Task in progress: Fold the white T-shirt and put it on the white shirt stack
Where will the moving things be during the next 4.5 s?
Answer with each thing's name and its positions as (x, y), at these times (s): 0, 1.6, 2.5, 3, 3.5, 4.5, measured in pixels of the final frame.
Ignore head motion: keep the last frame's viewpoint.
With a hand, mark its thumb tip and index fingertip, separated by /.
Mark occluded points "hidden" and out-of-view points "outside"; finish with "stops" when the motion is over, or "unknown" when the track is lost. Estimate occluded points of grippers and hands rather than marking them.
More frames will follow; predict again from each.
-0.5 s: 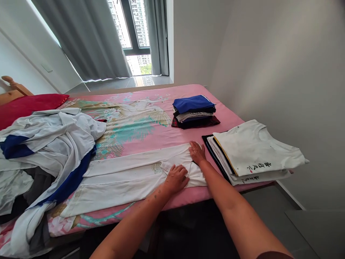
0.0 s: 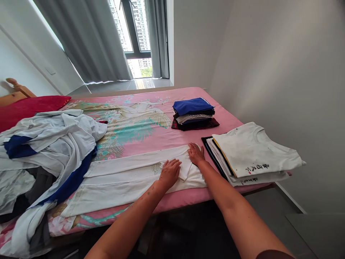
white T-shirt with black lettering: (138, 176) (131, 188) (129, 194) (147, 187) (149, 185) (147, 184)
left hand: (179, 168)/(182, 163) (71, 222)/(74, 201) unknown
right hand: (190, 149)/(189, 144) (91, 192)/(93, 182) (96, 181)/(98, 170) (119, 173)/(107, 172) unknown

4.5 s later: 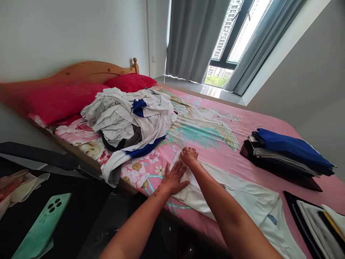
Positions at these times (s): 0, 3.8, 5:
white T-shirt with black lettering: (229, 199) (282, 213) (289, 219)
left hand: (189, 182)/(187, 166) (293, 220)/(284, 205) (280, 241)/(283, 237)
right hand: (183, 152)/(183, 150) (323, 237)/(296, 212) (285, 245)/(278, 246)

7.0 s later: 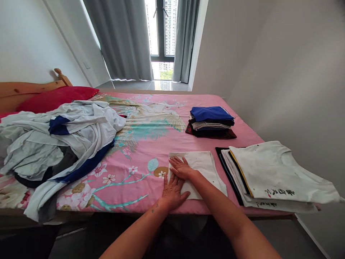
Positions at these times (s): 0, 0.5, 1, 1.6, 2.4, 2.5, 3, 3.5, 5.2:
white T-shirt with black lettering: (197, 173) (189, 176) (172, 147) (161, 156) (160, 183) stops
left hand: (188, 193)/(186, 174) (174, 192)/(168, 181) (156, 148)/(158, 146) (145, 176)/(151, 171) (142, 183)/(142, 186) (143, 181)/(141, 186) (144, 179)/(139, 185) (142, 178)/(139, 183) (142, 173)/(141, 178)
right hand: (170, 167)/(168, 160) (177, 159)/(172, 154) (182, 125)/(180, 123) (186, 168)/(181, 165) (187, 177)/(185, 176) (186, 175)/(185, 176) (184, 171)/(189, 176) (185, 170)/(189, 177) (186, 168)/(189, 176)

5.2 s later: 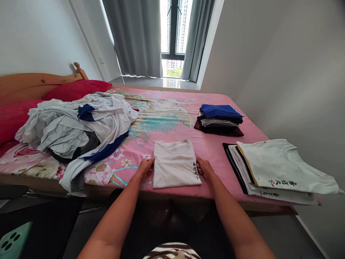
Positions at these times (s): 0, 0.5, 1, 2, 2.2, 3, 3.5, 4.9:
left hand: (156, 158)/(155, 163) (157, 165)/(154, 169) (157, 171)/(154, 175) (157, 175)/(155, 181) (156, 178)/(153, 182) (155, 179)/(155, 183) (151, 180)/(153, 175) (159, 184)/(169, 180)
right hand: (196, 157)/(199, 164) (196, 162)/(200, 169) (196, 165)/(201, 171) (198, 170)/(204, 178) (198, 171)/(204, 178) (201, 180)/(205, 187) (204, 183)/(203, 182) (200, 179)/(193, 172)

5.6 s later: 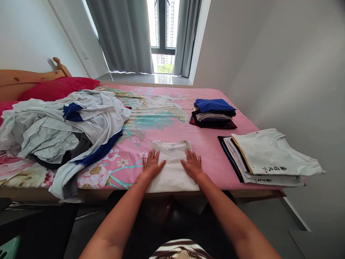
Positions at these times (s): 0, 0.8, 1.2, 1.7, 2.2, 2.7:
left hand: (165, 161)/(160, 152) (162, 150)/(158, 143) (164, 148)/(159, 142) (162, 150)/(157, 143) (168, 203)/(167, 202) (176, 188)/(176, 188)
right hand: (183, 160)/(186, 151) (183, 158)/(186, 150) (178, 149)/(185, 142) (183, 149)/(189, 142) (203, 184)/(203, 182) (196, 184)/(195, 186)

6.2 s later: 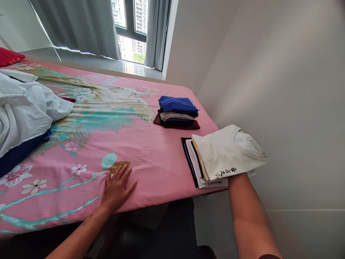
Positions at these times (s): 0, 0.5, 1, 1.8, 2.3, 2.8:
left hand: (134, 182)/(132, 168) (135, 181)/(133, 168) (134, 181)/(133, 167) (134, 181)/(132, 168) (133, 184)/(131, 171) (122, 194)/(119, 178)

